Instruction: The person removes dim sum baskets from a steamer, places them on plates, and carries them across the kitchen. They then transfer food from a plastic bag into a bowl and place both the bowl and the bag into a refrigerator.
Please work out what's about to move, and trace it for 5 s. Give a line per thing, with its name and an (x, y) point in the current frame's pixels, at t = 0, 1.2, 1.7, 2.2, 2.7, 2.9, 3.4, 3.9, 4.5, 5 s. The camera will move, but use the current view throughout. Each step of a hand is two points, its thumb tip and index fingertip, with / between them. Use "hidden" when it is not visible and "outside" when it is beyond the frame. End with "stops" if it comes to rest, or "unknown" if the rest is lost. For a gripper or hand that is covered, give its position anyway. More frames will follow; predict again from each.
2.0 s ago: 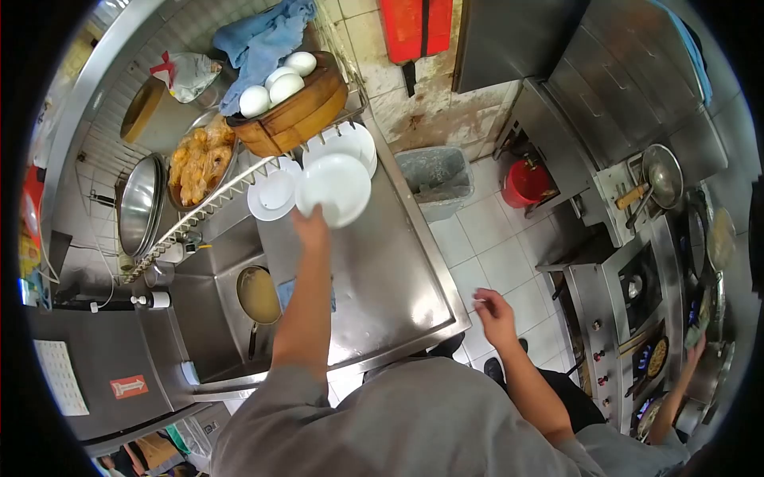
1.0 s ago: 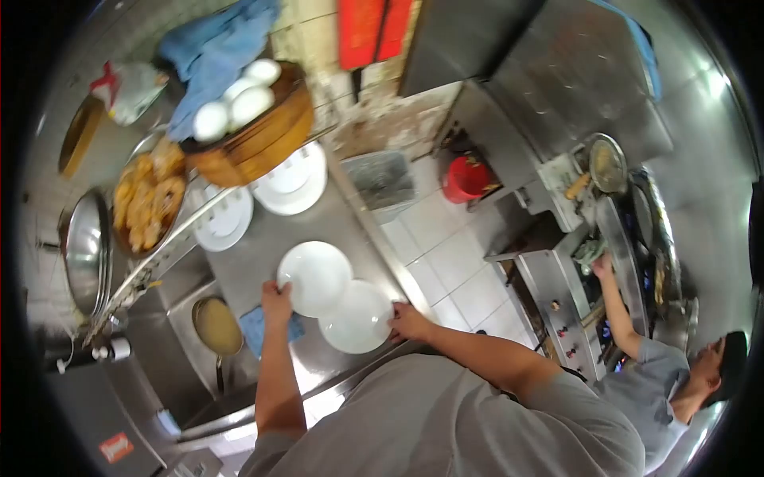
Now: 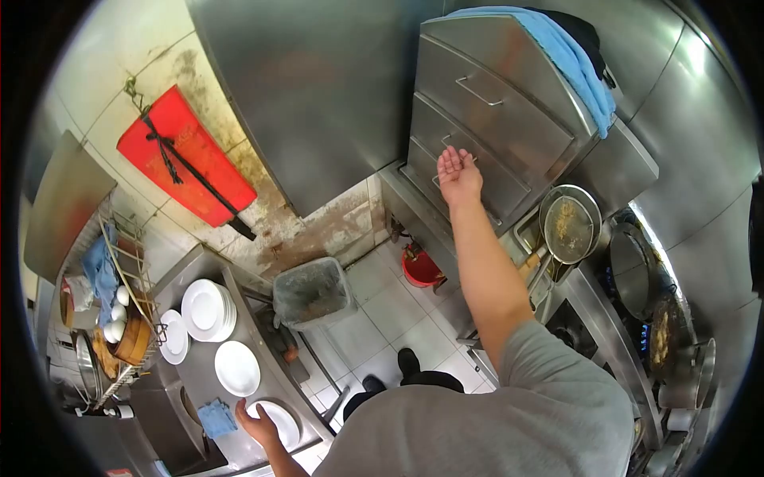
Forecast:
steel steamer drawer: (439, 193) (434, 201) (389, 234) (371, 238) stops
bamboo basket of chicken feet: hidden (389, 231) (389, 231) (389, 231) (389, 231) (385, 227) (383, 229) (381, 233) (390, 232) (429, 239)
left hand: (257, 405)/(242, 397) (239, 386)/(228, 378) (234, 390)/(226, 383) (235, 383)/(226, 376) (239, 358)/(229, 351) (246, 356)/(237, 347) (247, 367)/(238, 359) (305, 288)/(301, 275) (382, 243)/(381, 225) (420, 242)/(417, 242)
right hand: (470, 152)/(460, 147) (441, 203)/(433, 201) (380, 244)/(374, 243) (360, 262)/(354, 259) (442, 251)/(448, 242) (431, 248)/(429, 244) (439, 254)/(441, 245) (412, 286)/(405, 278) (438, 286)/(433, 279) (463, 292)/(453, 283)

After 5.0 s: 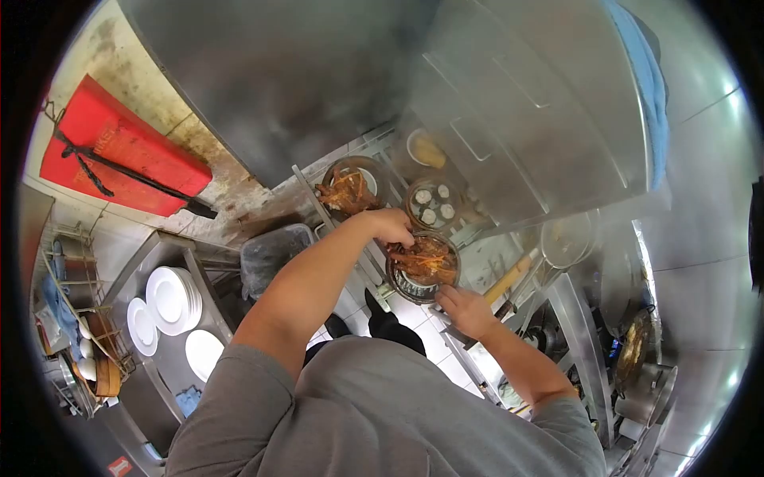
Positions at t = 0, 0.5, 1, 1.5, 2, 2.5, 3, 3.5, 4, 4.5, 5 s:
bamboo basket of chicken feet: (423, 265) (320, 286) (234, 413) (242, 419) stops
bamboo basket of four small dumplings: (433, 203) (433, 203) (426, 207) (442, 200) (431, 234) (477, 305) (497, 296) (458, 255) (238, 339) (227, 329) hidden
bamboo basket of four large siu mai: hidden hidden hidden hidden hidden hidden (451, 217) (339, 291) (201, 369) (202, 361) (200, 361)
left hand: (407, 242)/(403, 238) (294, 282)/(295, 254) (224, 430)/(226, 425) (222, 436)/(216, 428) (232, 355)/(227, 339) (460, 222)/(472, 201) (432, 209)/(415, 193) (300, 299)/(290, 283) (192, 383)/(189, 382) (202, 378)/(190, 376) (194, 372)/(184, 371)
right hand: (449, 306)/(440, 295) (478, 274)/(485, 292) (413, 241)/(422, 225) (440, 215)/(441, 211) (445, 251)/(446, 246) (496, 323)/(498, 308) (517, 312)/(518, 295) (485, 266)/(476, 241) (238, 328)/(233, 317) (225, 320)/(220, 308) (161, 285)/(164, 284)

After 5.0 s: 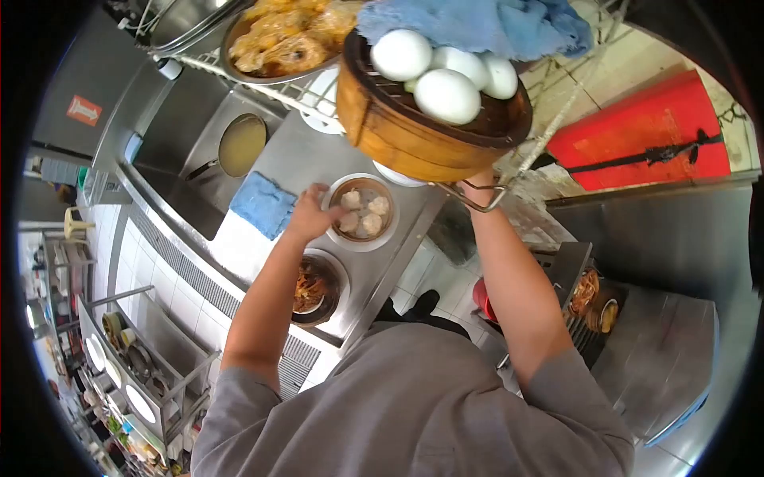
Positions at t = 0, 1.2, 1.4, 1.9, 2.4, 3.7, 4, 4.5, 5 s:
steel steamer drawer: (568, 301) (549, 302) (552, 309) (564, 338) hidden hidden hidden hidden hidden
steel steamer drawer: (631, 348) (631, 348) (631, 348) (632, 351) (619, 340) (601, 326) stops
bamboo basket of three white dumplings: hidden hidden hidden hidden (593, 372) (593, 372) (593, 372) (590, 370) (583, 360)
left hand: (343, 208)/(323, 187) (577, 322)/(577, 320) (614, 365)/(616, 356) (635, 360)/(633, 352) (622, 337)/(618, 335) (637, 351)/(641, 347) (635, 354)/(628, 355) (625, 367)/(631, 364) (620, 359)/(620, 356)
right hand: (461, 142)/(456, 142) (546, 285)/(540, 274) (545, 284)/(541, 275) (578, 308)/(577, 302) (537, 373)/(534, 365) (585, 415)/(584, 411) (575, 413)/(572, 416) (582, 407)/(595, 400) (594, 403)/(599, 396)

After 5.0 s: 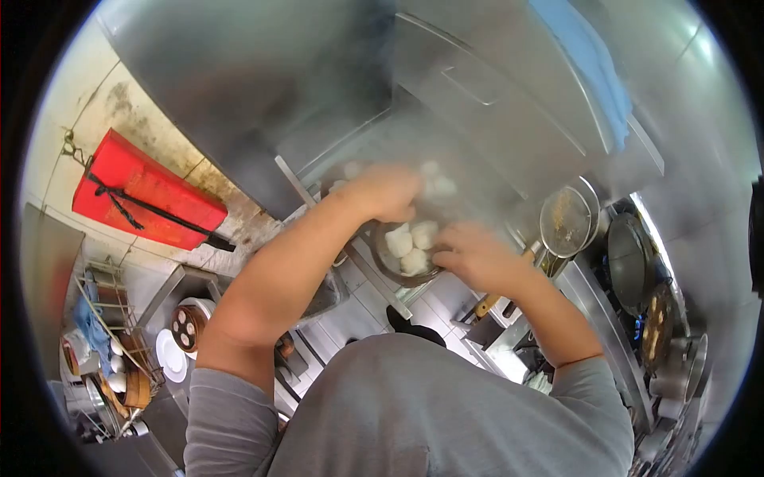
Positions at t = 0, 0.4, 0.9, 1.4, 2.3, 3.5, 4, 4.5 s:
steel steamer drawer: (356, 248) (356, 248) (356, 248) (356, 248) (356, 248) (370, 208) (440, 173) (468, 146)
bamboo basket of three white dumplings: (409, 247) (385, 223) (259, 370) (220, 382) hidden (184, 327) stops
left hand: (403, 206)/(405, 202) (346, 173)/(352, 161) (199, 381)/(191, 369) (197, 409)/(205, 403) (158, 346)/(154, 339) (193, 344)/(193, 342) (205, 353)/(206, 352) (211, 357)/(208, 355)
right hand: (450, 267)/(441, 259) (406, 229)/(412, 182) (259, 361)/(248, 334) (208, 376)/(205, 359) (175, 314)/(174, 295) (343, 208)/(320, 220) (432, 133)/(415, 142) (223, 265)/(226, 262)

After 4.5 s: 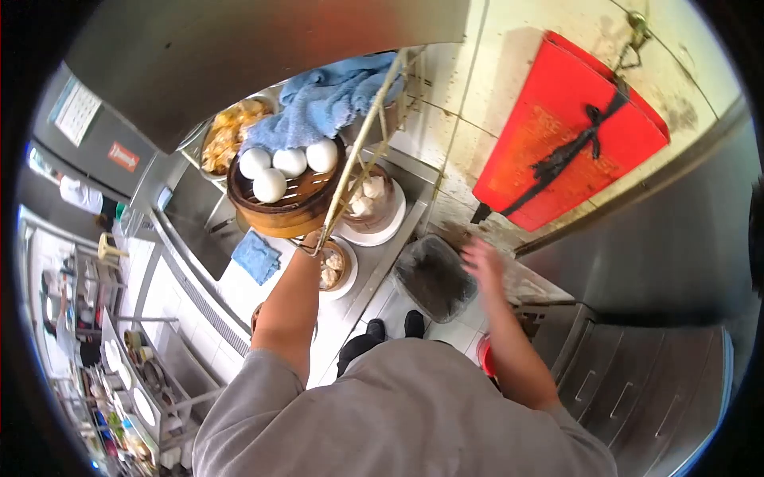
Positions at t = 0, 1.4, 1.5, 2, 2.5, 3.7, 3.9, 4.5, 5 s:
white round plate: (334, 268) (334, 268) (334, 268) (334, 268) (325, 276) (351, 345) (360, 342) (411, 329) (456, 316)
white round plate: (292, 326) (292, 326) (292, 326) (292, 326) (292, 326) (292, 326) (292, 326) (298, 313) (306, 308)
white round plate: (374, 211) (406, 290) (401, 298) (400, 337) (411, 309) (378, 285) (390, 279) (448, 274) (500, 264)
bamboo basket of chicken feet: (259, 317) (259, 317) (259, 317) (259, 317) (259, 317) (259, 317) (259, 317) (285, 316) (293, 310)
bamboo basket of four small dumplings: (374, 209) hidden hidden (403, 342) (420, 311) hidden hidden (447, 282) (496, 272)
bamboo basket of four large siu mai: (330, 266) (330, 266) (330, 266) (332, 266) (324, 272) (356, 351) (365, 346) (416, 332) (465, 318)
bamboo basket of three white dumplings: (365, 196) (417, 294) (413, 302) (415, 348) (429, 317) (396, 292) (409, 288) (465, 280) (519, 265)
left hand: (330, 216)/(329, 210) (371, 291)/(371, 279) (342, 286)/(346, 277) (310, 263)/(310, 251) (303, 260)/(319, 240) (281, 332)/(281, 308) (237, 329)/(229, 319) (268, 329)/(263, 319) (283, 325)/(277, 317)
right hand: (478, 246)/(473, 238) (399, 327)/(396, 308) (393, 331)/(391, 314) (380, 374)/(391, 346) (390, 345)/(397, 323) (373, 324)/(369, 311) (384, 318)/(382, 306) (439, 309)/(425, 303) (495, 307)/(485, 297)

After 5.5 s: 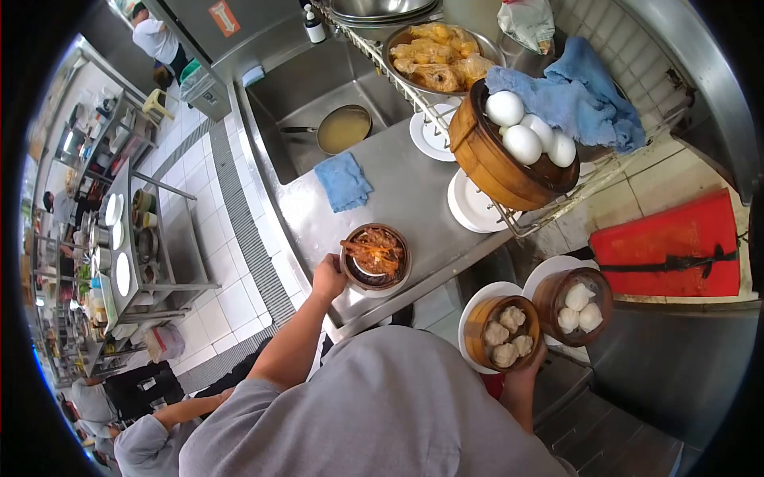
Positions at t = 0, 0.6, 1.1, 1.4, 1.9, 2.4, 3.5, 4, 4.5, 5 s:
white round plate: (497, 327) (487, 332) (371, 371) (226, 445) (137, 379) (97, 243) (128, 87) (137, 67) (144, 53) (141, 57)
white round plate: (376, 260) (369, 253) (243, 314) (166, 379) (114, 365) (96, 302) (108, 145) (117, 108) (130, 92) (136, 89)
white round plate: (559, 297) (553, 297) (450, 320) (262, 425) (139, 316) (113, 176) (148, 56) (156, 44) (158, 38) (152, 43)
bamboo basket of chicken feet: (374, 256) (370, 247) (232, 311) (152, 377) (103, 362) (86, 297) (102, 141) (113, 104) (126, 89) (133, 86)
bamboo basket of four small dumplings: (554, 303) (548, 304) (446, 329) (265, 428) (141, 319) (113, 180) (148, 58) (155, 45) (158, 38) (152, 44)
bamboo basket of four large siu mai: (505, 334) (496, 340) (389, 373) (250, 444) (157, 376) (116, 234) (142, 82) (149, 64) (154, 52) (150, 54)
bamboo basket of three white dumplings: (578, 306) (574, 309) (477, 335) (276, 444) (132, 312) (109, 160) (150, 45) (158, 35) (160, 31) (154, 37)
left hand: (346, 264)/(340, 258) (341, 253)/(337, 243) (223, 307)/(221, 298) (157, 372)/(155, 364) (113, 365)/(113, 360) (95, 312)/(96, 310) (103, 160)/(104, 160) (111, 121)/(112, 121) (123, 103)/(124, 105) (131, 100)/(132, 100)
right hand: (534, 325)/(526, 313) (534, 330)/(523, 321) (433, 362)/(420, 343) (270, 447)/(260, 423) (150, 353)/(155, 342) (113, 201)/(119, 201) (146, 65)/(149, 68) (154, 50)/(156, 52) (157, 42)/(159, 42) (152, 46)/(153, 48)

